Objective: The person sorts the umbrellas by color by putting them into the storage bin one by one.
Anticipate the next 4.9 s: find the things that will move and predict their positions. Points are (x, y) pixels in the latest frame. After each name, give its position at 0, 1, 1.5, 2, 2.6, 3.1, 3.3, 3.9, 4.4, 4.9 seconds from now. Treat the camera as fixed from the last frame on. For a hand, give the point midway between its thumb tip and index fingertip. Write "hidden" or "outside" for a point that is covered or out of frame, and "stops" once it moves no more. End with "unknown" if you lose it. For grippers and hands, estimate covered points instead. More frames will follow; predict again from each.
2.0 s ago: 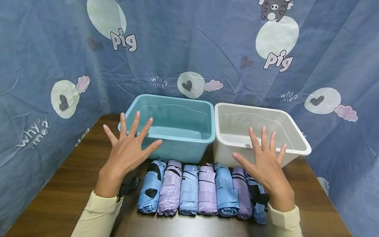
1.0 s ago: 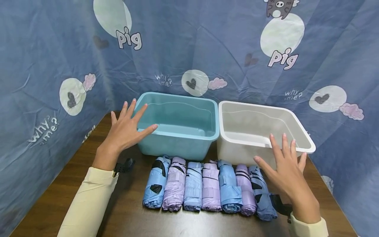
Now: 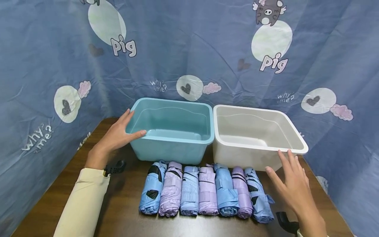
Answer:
blue folded umbrella with black patches: (258, 196) (258, 196) (258, 196) (257, 195) (264, 193) (266, 190) (265, 187) (251, 164) (231, 142) (209, 125)
right hand: (268, 158) (251, 173) (244, 178) (245, 181) (255, 178) (257, 174) (258, 172) (247, 152) (230, 131) (207, 112)

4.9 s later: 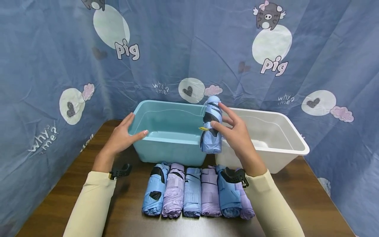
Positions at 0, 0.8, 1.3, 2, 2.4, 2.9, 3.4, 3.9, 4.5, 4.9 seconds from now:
blue folded umbrella with black patches: (212, 126) (178, 111) (165, 113) (157, 123) (159, 128) (154, 134) stops
right hand: (209, 113) (177, 98) (164, 101) (155, 111) (154, 119) (157, 123) (156, 123) (156, 119) (163, 111) (176, 109)

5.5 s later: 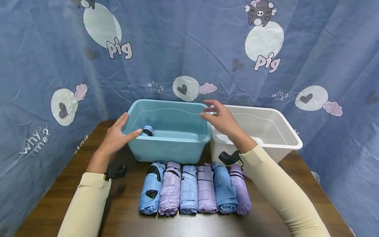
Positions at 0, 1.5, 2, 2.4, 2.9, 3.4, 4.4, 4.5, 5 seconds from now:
right hand: (196, 108) (243, 147) (242, 159) (241, 167) (236, 174) (233, 175) (228, 181) (229, 181) (233, 182)

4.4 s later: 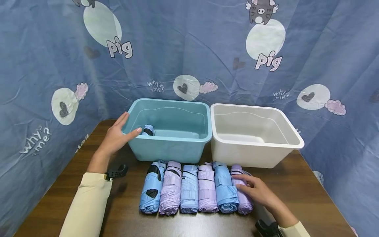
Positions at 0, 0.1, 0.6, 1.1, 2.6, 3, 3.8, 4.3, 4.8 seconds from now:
purple folded umbrella: (241, 189) (241, 189) (244, 190) (249, 189) (258, 176) (258, 161) (252, 130) (242, 116) (234, 118)
right hand: (229, 181) (229, 180) (234, 182) (238, 181) (250, 168) (252, 152) (246, 122) (236, 110) (227, 112)

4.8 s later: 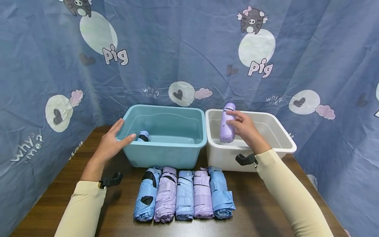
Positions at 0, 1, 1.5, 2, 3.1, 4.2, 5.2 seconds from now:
purple folded umbrella: (228, 123) (220, 132) (217, 133) (216, 138) stops
right hand: (221, 117) (210, 132) (208, 136) (206, 137) (207, 130) (224, 143) (216, 174)

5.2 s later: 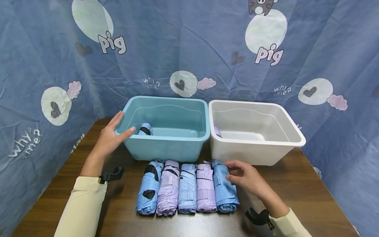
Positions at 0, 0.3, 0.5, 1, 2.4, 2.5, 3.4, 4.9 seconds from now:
plain blue folded umbrella: (224, 187) (224, 187) (224, 187) (223, 187) (226, 188) (226, 187) (228, 183) (211, 154)
right hand: (219, 169) (217, 171) (216, 172) (210, 175) (212, 178) (213, 178) (218, 172) (203, 145)

